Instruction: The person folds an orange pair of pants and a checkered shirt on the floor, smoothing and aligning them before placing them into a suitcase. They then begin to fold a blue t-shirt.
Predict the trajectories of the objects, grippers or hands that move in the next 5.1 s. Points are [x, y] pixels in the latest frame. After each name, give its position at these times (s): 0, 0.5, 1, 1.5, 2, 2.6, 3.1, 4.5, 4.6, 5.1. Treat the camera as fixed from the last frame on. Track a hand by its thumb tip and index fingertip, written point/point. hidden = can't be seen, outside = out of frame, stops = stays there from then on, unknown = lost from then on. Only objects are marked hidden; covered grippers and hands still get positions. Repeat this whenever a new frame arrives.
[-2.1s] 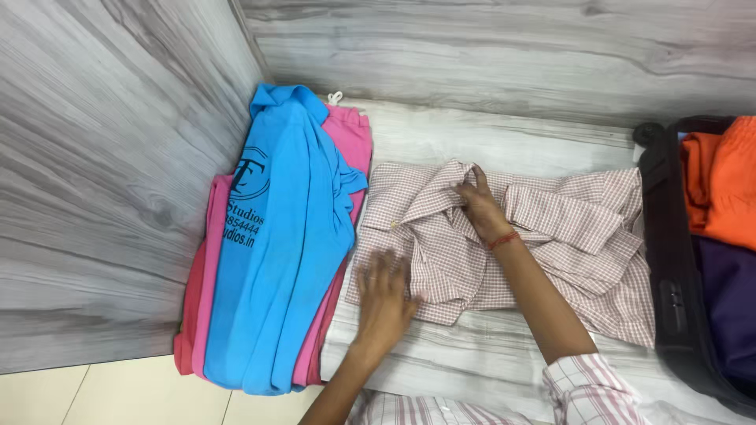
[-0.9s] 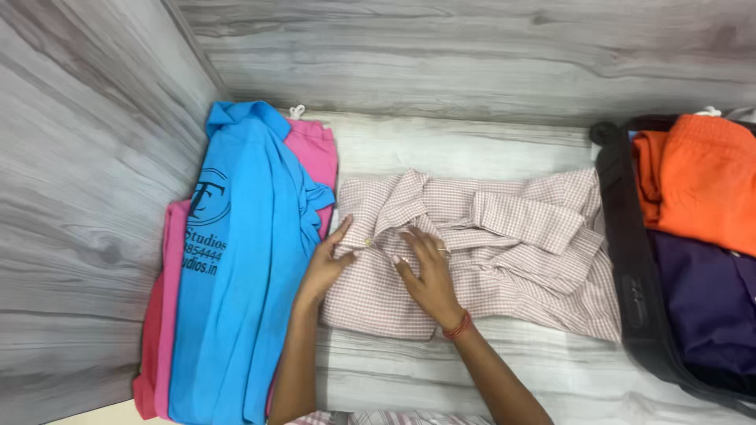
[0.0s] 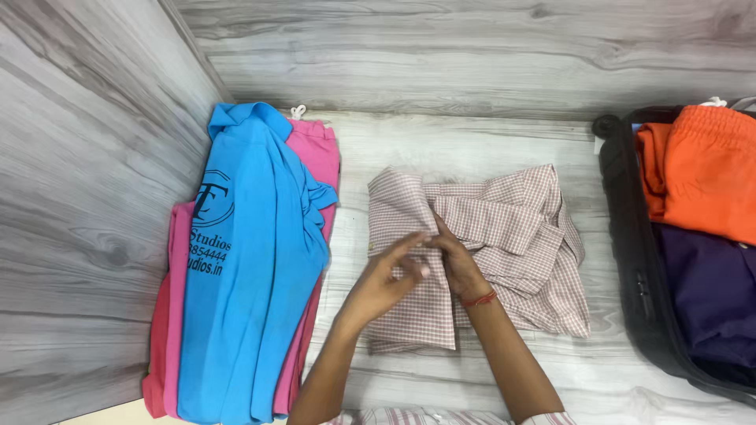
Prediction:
pink and white checkered shirt: [475, 254] [483, 260] [483, 265] [495, 259] [510, 256] [634, 226] outside outside [718, 303] [718, 303]
left hand: [423, 271]/[414, 223] [415, 248]/[401, 220] [404, 272]/[380, 217] [489, 284]/[494, 248] [488, 269]/[470, 227] [543, 267]/[520, 208] [672, 275]/[702, 241] [600, 299]/[624, 269] [520, 270]/[527, 234] [325, 227]/[307, 205]
right hand: [431, 239]/[427, 216] [446, 245]/[452, 217] [409, 271]/[423, 236] [520, 262]/[526, 223] [533, 241]/[556, 226] [650, 235]/[651, 195] outside outside [744, 268]/outside [437, 272]/[440, 244]

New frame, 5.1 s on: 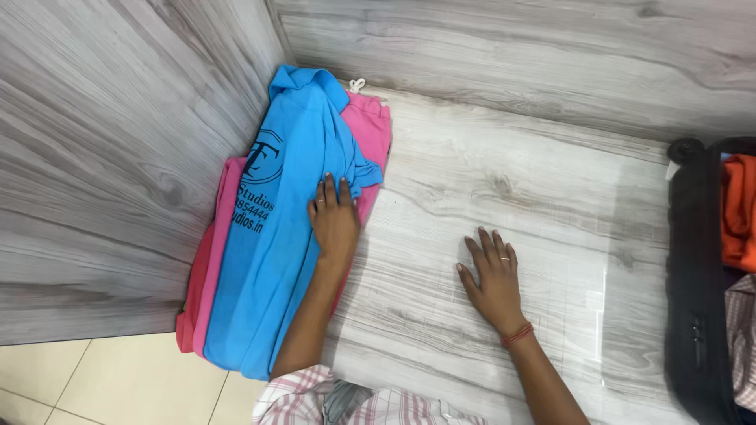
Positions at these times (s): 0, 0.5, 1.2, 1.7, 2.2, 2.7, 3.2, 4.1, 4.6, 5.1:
blue printed t-shirt: [289, 224] [350, 235] [513, 282] [502, 222] [486, 252] [467, 255] [467, 243] [450, 231] [447, 237] [503, 203]
left hand: [354, 201]/[340, 176] [496, 236]/[502, 210] [406, 334]/[404, 303] [260, 100]/[263, 87] [206, 337]/[214, 322] [320, 194]/[314, 177] [325, 128]/[320, 107] [233, 250]/[223, 236] [350, 278]/[336, 254] [343, 284]/[347, 261]
right hand: [459, 263]/[467, 237] [466, 252]/[457, 238] [671, 252]/[655, 224] [730, 213]/[712, 185] outside [682, 322]/[659, 295] [585, 309]/[608, 289] [655, 345]/[673, 324] [518, 202]/[526, 177] [552, 295]/[558, 258]

